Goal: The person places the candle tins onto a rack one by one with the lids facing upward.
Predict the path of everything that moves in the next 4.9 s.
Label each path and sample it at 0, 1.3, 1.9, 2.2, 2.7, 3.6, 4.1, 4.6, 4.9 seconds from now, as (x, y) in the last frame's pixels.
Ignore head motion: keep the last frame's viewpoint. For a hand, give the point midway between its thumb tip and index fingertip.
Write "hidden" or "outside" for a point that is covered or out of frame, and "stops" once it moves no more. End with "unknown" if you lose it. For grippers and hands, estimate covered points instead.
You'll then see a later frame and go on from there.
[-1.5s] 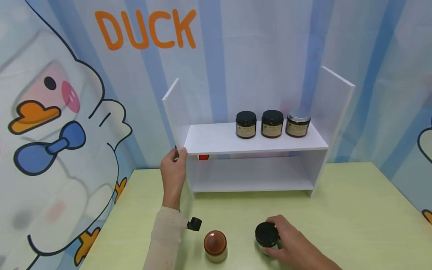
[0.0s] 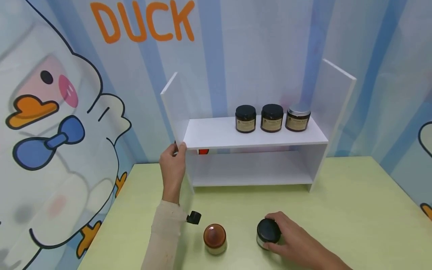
green candle jar with dark lid and white label: (268, 233) (269, 234) (269, 234) (269, 234) (269, 234) (269, 229) (269, 223) (270, 217) (269, 211)
right hand: (259, 223) (261, 222) (261, 223) (261, 222) (262, 223) (262, 217) (262, 211) (262, 205) (263, 199)

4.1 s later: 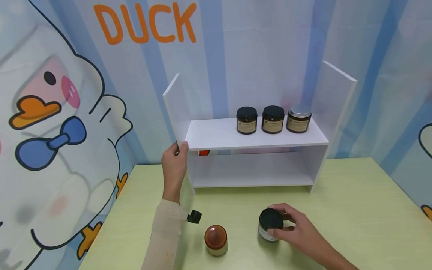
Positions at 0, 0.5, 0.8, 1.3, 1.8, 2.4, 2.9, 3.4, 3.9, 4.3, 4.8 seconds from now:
green candle jar with dark lid and white label: (271, 224) (271, 218) (270, 212) (268, 201) (266, 192) (266, 180) (265, 168) (264, 159) (263, 150) (261, 145) (260, 140)
right hand: (263, 212) (263, 206) (264, 200) (261, 190) (260, 179) (261, 170) (260, 160) (260, 151) (260, 142) (259, 136) (258, 132)

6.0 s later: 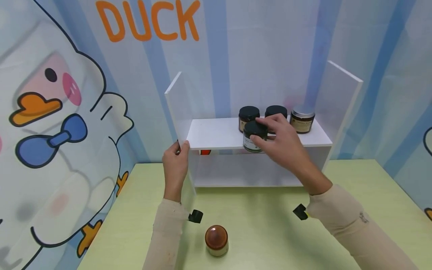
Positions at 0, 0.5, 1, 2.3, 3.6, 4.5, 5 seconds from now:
green candle jar with dark lid and white label: (254, 137) (250, 137) (248, 137) (236, 135) (226, 130) (223, 125) (223, 123)
right hand: (251, 129) (246, 129) (243, 129) (231, 128) (221, 124) (218, 120) (218, 120)

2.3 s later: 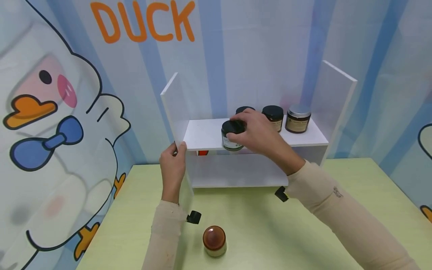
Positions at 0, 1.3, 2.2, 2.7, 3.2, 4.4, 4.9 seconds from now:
green candle jar with dark lid and white label: (233, 135) (223, 130) (220, 125) (220, 123) stops
right hand: (227, 128) (218, 124) (214, 120) (215, 120) (214, 120) (228, 118) (236, 137)

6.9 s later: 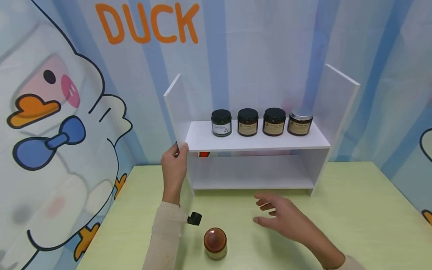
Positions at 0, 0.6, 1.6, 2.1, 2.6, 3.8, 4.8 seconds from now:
right hand: (249, 201) (242, 210) (231, 219) (225, 225) (219, 232) (210, 233) (213, 234)

